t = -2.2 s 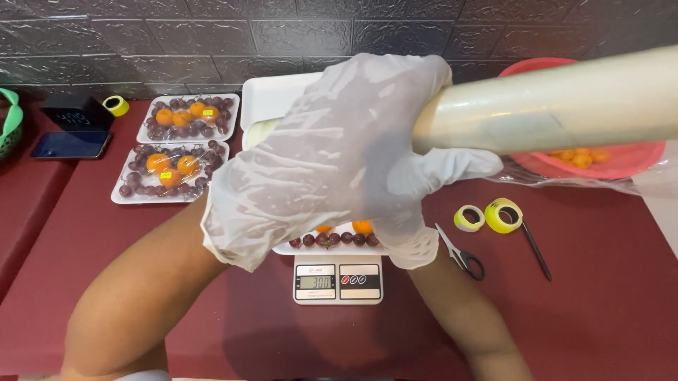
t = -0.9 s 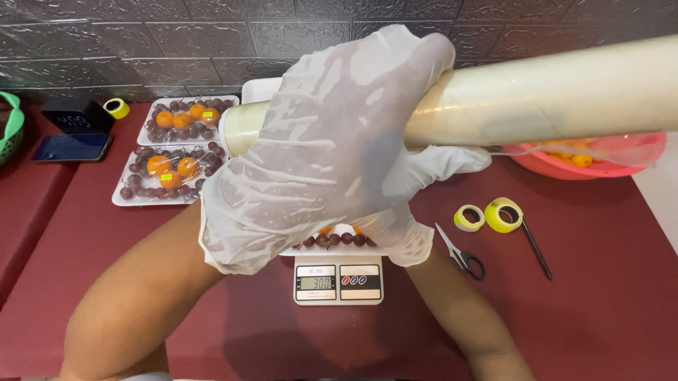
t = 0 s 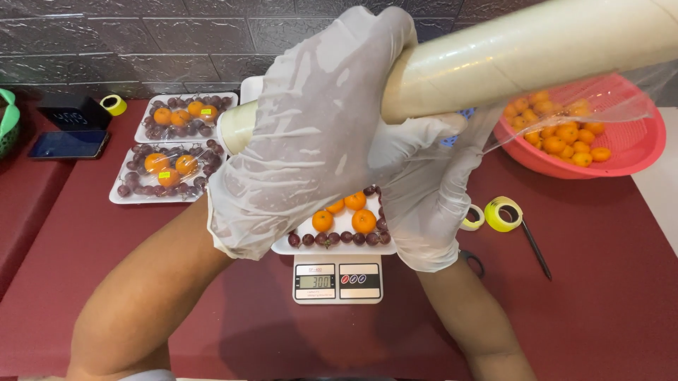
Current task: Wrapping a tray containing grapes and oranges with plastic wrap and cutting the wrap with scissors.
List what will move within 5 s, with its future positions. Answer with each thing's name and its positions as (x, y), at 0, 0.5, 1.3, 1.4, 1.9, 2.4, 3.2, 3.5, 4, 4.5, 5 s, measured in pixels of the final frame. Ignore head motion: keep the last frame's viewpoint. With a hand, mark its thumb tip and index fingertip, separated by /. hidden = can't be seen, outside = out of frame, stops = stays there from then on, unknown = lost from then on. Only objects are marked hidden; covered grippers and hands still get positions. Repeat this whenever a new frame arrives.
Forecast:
roll of clear plastic wrap: (424, 80) (409, 66) (357, 43) (351, 40) (311, 78) (283, 105) (262, 208) (276, 221) (270, 217) (253, 212) (266, 211)
left hand: (458, 132)/(402, 70) (440, 115)/(392, 63) (410, 65)/(382, 44) (403, 65)/(380, 34) (353, 59)/(331, 83) (317, 91)/(299, 93) (291, 205)/(284, 190) (280, 208)/(286, 200) (281, 207)/(285, 198) (284, 206)/(278, 197) (281, 195)/(281, 192)
right hand: (478, 149)/(500, 89) (477, 149)/(498, 100) (470, 144)/(476, 80) (469, 140)/(474, 79) (458, 121)/(445, 68) (435, 115)/(411, 74) (386, 169)/(364, 149) (395, 182)/(376, 163) (410, 183)/(392, 166) (416, 183)/(400, 168) (423, 183)/(407, 168)

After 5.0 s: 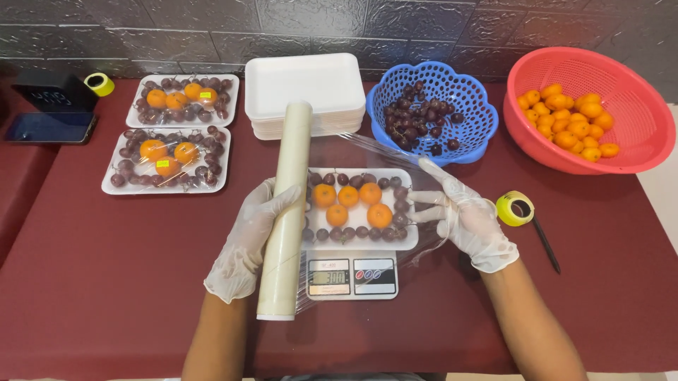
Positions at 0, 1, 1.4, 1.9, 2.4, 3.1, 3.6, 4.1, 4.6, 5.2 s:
roll of clear plastic wrap: (287, 208) (294, 194) stops
left hand: (306, 192)/(300, 187) (318, 174)/(303, 167) (322, 175)/(302, 168) (328, 176)/(300, 163) (323, 176)/(295, 163) stops
right hand: (446, 178)/(426, 162) (450, 179)/(433, 167) (446, 182)/(429, 170) (439, 183)/(422, 177) (440, 182)/(423, 178) (410, 193)/(412, 188) (409, 193)/(414, 187) (418, 199)/(406, 186) (417, 233)/(402, 188) (409, 229)/(406, 187)

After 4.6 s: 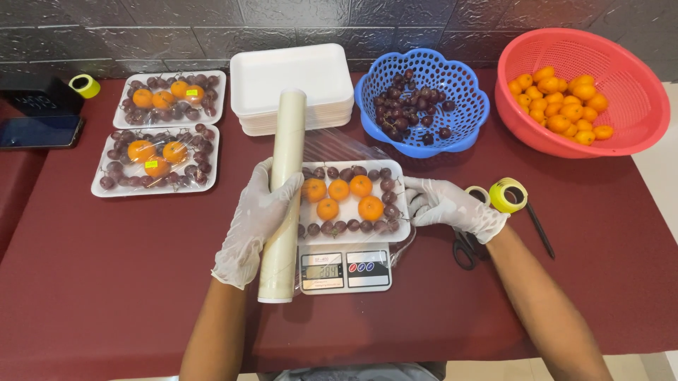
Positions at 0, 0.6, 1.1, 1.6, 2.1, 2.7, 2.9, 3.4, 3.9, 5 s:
roll of clear plastic wrap: (284, 194) (284, 193) (282, 193) (283, 193) (276, 191) (248, 204) (246, 206) (246, 214) (239, 219) (222, 223)
left hand: (312, 174)/(281, 160) (308, 173)/(277, 160) (305, 173)/(277, 159) (296, 176)/(273, 158) (291, 181)/(265, 155) (271, 195)/(247, 186) (274, 200)/(252, 197) (269, 200)/(253, 203) (265, 203)/(252, 211) (240, 203)/(232, 208)
right hand: (409, 224)/(393, 179) (401, 220)/(397, 178) (409, 202)/(394, 181) (399, 198)/(391, 178) stops

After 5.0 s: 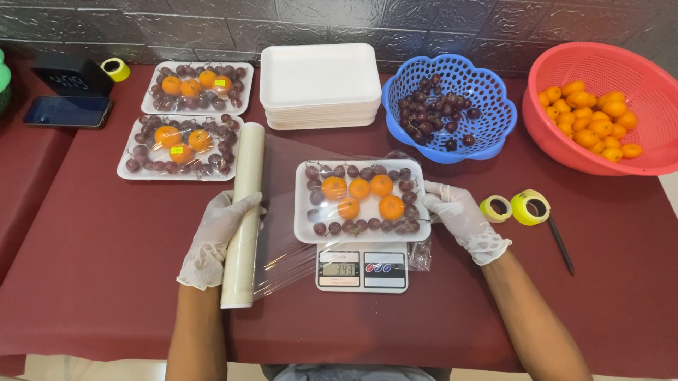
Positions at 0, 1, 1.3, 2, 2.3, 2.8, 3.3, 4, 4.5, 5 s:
black-handled scissors: (482, 252) (482, 252) (482, 252) (482, 252) (482, 252) (482, 252) (476, 245) (487, 269) (381, 317) (271, 331)
left hand: (264, 195)/(254, 200) (259, 187)/(257, 199) (264, 191)/(255, 198) (261, 192)/(257, 202) (262, 192)/(257, 200) (261, 192)/(255, 199) (261, 192)/(255, 200) (251, 189)/(250, 204) stops
right hand: (419, 199)/(411, 178) (418, 199)/(410, 178) (420, 199)/(414, 181) (421, 195)/(413, 179) (427, 193)/(419, 178) (473, 193)/(470, 179) (481, 260)/(487, 238) (501, 281)/(486, 256) (384, 339)/(376, 310) (278, 352)/(285, 335)

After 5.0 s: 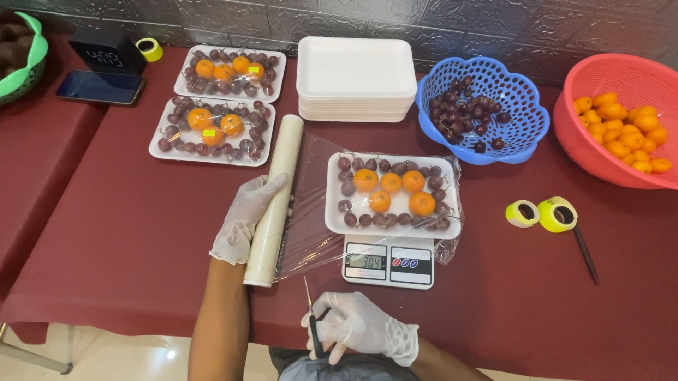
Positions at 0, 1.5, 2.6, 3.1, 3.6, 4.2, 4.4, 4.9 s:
black-handled scissors: (311, 315) (289, 282) (288, 264) (287, 251) (286, 243) (285, 234) (284, 229) (283, 225)
right hand: (311, 338)/(316, 323) (286, 297)/(289, 294) (286, 275)/(287, 272) (279, 270)/(286, 261) (275, 258)/(286, 250) (275, 245)/(286, 242) (276, 239)/(287, 238) (274, 233)/(284, 234)

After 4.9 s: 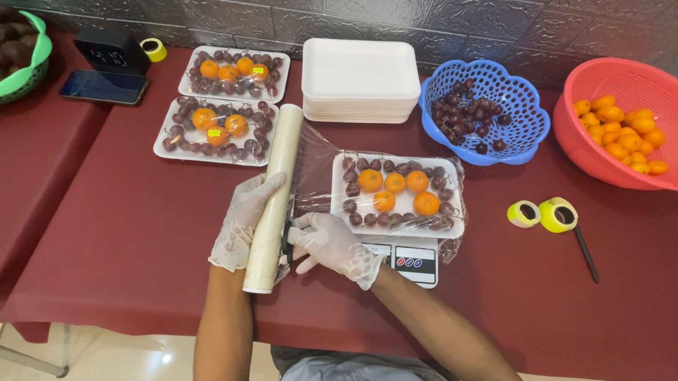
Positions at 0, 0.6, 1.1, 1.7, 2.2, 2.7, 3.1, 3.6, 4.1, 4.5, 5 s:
black-handled scissors: (289, 224) (291, 214) (291, 208) (293, 198) (292, 190) (293, 184) (292, 182) (293, 177) (295, 169) (296, 164) (296, 157)
right hand: (281, 232)/(289, 233) (281, 217)/(290, 223) (285, 213)/(293, 217) (285, 202)/(292, 209) (285, 193)/(291, 202) (285, 187)/(291, 195) (283, 183)/(291, 191) (282, 181)/(291, 187) (283, 170)/(294, 178) (284, 165)/(295, 174) (286, 159)/(296, 169)

